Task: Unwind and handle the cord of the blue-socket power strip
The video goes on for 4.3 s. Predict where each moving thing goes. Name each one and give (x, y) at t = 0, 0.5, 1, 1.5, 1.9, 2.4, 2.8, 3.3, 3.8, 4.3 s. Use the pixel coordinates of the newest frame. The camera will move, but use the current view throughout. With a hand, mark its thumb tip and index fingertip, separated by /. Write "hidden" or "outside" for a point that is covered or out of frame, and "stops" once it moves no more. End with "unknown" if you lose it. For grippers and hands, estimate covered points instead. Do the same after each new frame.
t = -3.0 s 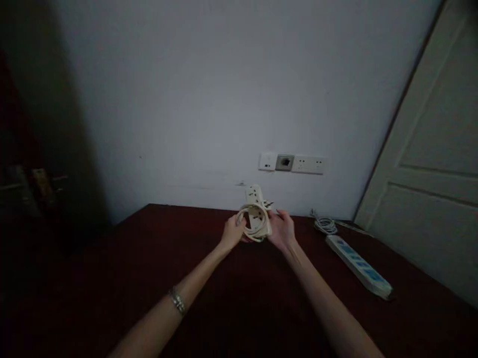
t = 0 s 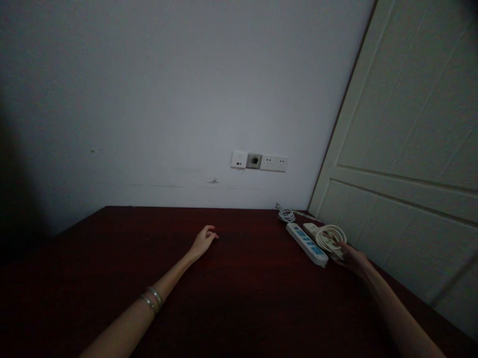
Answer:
left hand: (215, 234)/(215, 229) (213, 231)/(215, 230) (211, 234)/(215, 231) (211, 239)/(217, 238) (212, 241)/(218, 241) stops

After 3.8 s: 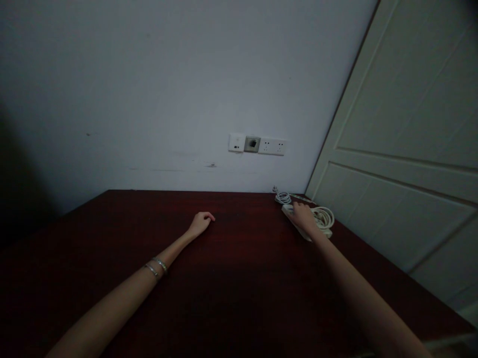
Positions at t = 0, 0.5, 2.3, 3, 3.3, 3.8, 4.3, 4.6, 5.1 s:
blue-socket power strip with cord: (297, 223) (298, 224) hidden (247, 230) (232, 239) (221, 250) (220, 255) stops
left hand: (208, 219)/(215, 220) (208, 220)/(214, 221) (208, 220)/(214, 222) (212, 195)/(219, 202) (210, 199)/(213, 200) (202, 209)/(203, 211) (204, 210)/(202, 213) (202, 212)/(201, 215) (199, 211)/(199, 213)

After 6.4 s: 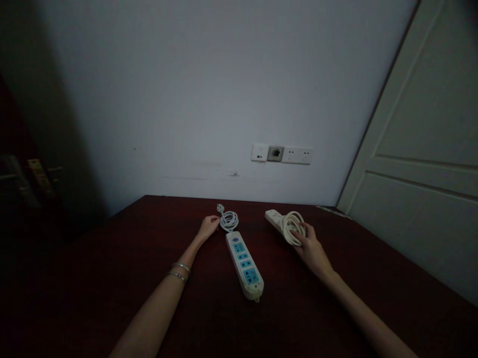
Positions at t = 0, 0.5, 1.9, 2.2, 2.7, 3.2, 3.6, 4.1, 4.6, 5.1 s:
cream power strip with coiled cord: (288, 228) (258, 236) (255, 232) stops
left hand: (220, 220)/(222, 222) (219, 221)/(222, 222) (225, 221)/(222, 227) (226, 223)/(223, 225) (225, 223)/(227, 221) (229, 221)/(230, 213) (232, 220)/(233, 211) (231, 219)/(232, 209) (233, 219)/(236, 208) (237, 220)/(239, 210)
right hand: (296, 242)/(291, 233) (269, 252)/(260, 240) (262, 238)/(265, 245) (252, 211)/(253, 217) (249, 208)/(248, 209) (247, 212)/(241, 201) (242, 219)/(234, 210) (243, 216)/(239, 210) (241, 218)/(241, 201) (246, 216)/(241, 205)

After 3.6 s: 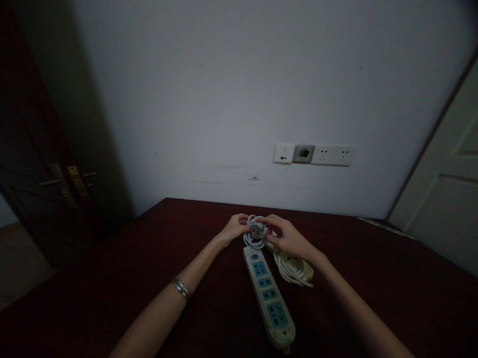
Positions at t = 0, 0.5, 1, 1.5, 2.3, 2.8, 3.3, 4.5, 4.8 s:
blue-socket power strip with cord: (267, 292) (266, 292) (268, 298) (265, 305) (267, 306) (266, 307) (265, 305) (260, 301) (260, 302)
left hand: (252, 231)/(253, 221) (251, 231)/(252, 219) (253, 232)/(257, 219) (258, 235)/(260, 222) (253, 235)/(255, 235) (246, 233)/(246, 230) (245, 228)/(247, 224) (248, 223)/(249, 220) (248, 223)/(248, 219)
right hand: (265, 234)/(255, 222) (265, 229)/(260, 222) (263, 232)/(262, 211) (269, 229)/(263, 215) (267, 231)/(259, 221) (267, 234)/(261, 221) (266, 236)/(263, 226) (252, 223)/(246, 218) (249, 222)/(246, 220)

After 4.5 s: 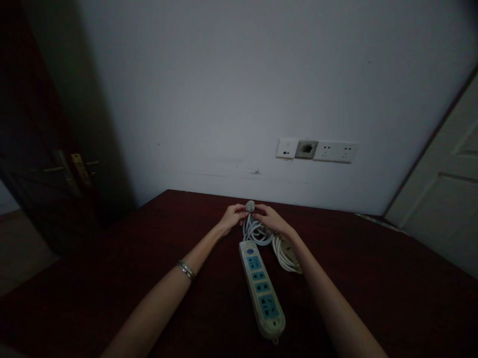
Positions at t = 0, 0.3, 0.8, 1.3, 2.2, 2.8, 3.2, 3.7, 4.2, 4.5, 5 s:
blue-socket power strip with cord: (260, 285) (260, 286) (256, 283) (239, 277) (223, 251) (216, 233) (196, 208) (206, 227) (222, 241) (222, 244) (218, 246)
left hand: (250, 214)/(250, 212) (250, 214)/(250, 210) (252, 214)/(253, 210) (252, 222)/(251, 215) (241, 230)/(249, 222) (228, 214)/(235, 206) (202, 184)/(204, 190) (220, 205)/(221, 207) (233, 219)/(230, 224) (233, 224)/(225, 229) (228, 224)/(219, 223)
right hand: (253, 215)/(247, 209) (251, 213)/(248, 212) (247, 217)/(250, 219) (253, 207)/(253, 214) (270, 186)/(269, 192) (313, 175)/(312, 181) (367, 189)/(372, 188) (396, 189)/(404, 186) (385, 184)/(390, 179) stops

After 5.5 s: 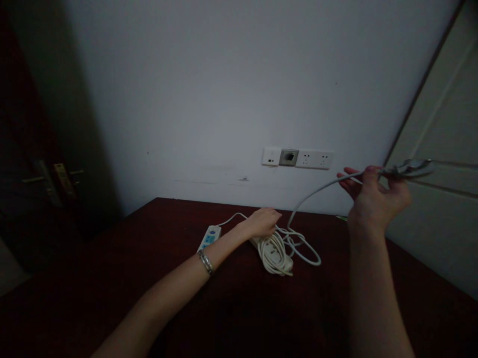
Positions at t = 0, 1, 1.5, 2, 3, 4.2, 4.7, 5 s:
blue-socket power strip with cord: (208, 242) (204, 252) (206, 253) (203, 255) (206, 252) (204, 250) (204, 253) (205, 255)
left hand: (273, 225)/(280, 221) (189, 176)/(192, 175) (165, 208)/(166, 208) (210, 192)/(211, 185) (250, 214)/(253, 214) (250, 211)/(252, 209) (258, 224)/(264, 216) (255, 225)/(264, 210)

